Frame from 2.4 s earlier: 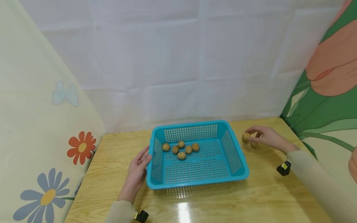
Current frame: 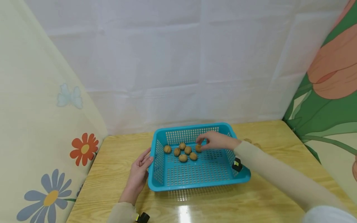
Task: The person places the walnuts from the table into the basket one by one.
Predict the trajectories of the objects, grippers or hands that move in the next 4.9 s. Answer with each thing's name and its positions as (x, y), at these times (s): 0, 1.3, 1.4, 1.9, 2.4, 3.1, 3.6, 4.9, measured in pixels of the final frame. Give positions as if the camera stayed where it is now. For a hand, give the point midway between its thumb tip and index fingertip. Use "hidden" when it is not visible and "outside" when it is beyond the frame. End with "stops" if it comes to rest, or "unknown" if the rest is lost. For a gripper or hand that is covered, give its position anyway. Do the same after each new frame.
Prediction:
brown walnut: (257, 146) (256, 147) (256, 147) (255, 146) (247, 141) (214, 140) (204, 148) (200, 152)
right hand: (192, 147) (249, 146) (249, 146) (248, 146) (241, 141) (208, 141) (196, 149) (210, 137)

